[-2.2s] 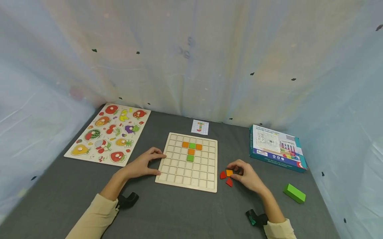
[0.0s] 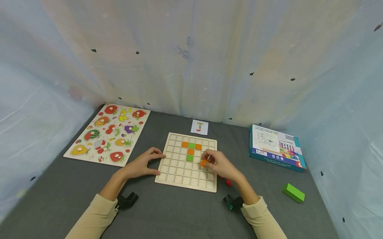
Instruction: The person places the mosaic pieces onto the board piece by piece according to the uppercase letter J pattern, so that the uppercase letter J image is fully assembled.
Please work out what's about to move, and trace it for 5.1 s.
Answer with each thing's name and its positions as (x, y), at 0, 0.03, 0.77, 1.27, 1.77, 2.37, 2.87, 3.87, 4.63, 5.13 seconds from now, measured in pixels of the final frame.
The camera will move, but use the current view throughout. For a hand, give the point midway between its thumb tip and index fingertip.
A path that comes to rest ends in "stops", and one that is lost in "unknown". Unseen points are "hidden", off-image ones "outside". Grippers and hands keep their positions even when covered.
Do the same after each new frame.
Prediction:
orange square tile: (204, 163) (202, 163) (189, 164) stops
right hand: (200, 163) (198, 163) (186, 164) stops

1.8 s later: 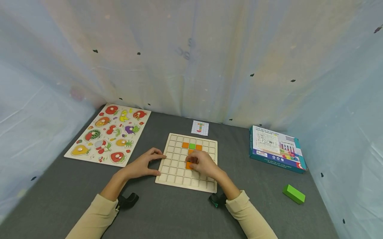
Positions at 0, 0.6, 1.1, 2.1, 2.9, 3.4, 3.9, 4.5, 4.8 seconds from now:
right hand: (185, 165) (184, 165) (185, 166) (185, 166) (186, 167) (186, 167) (208, 166) (225, 182) (225, 182)

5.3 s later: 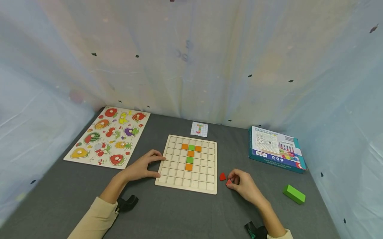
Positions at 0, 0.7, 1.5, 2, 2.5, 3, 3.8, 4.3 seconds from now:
red quarter-circle tile: (229, 183) (213, 178) (188, 174) stops
right hand: (225, 183) (208, 177) (185, 173) (184, 174) (183, 175) (185, 181) (185, 190) (217, 175)

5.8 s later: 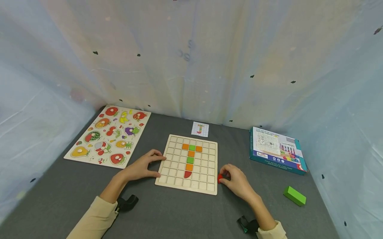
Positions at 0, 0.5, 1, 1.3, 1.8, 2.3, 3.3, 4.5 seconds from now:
red quarter-circle tile: (220, 177) (219, 177) (218, 174) (201, 170) (182, 170) (181, 173) stops
right hand: (217, 179) (216, 179) (212, 175) (196, 171) (178, 171) stops

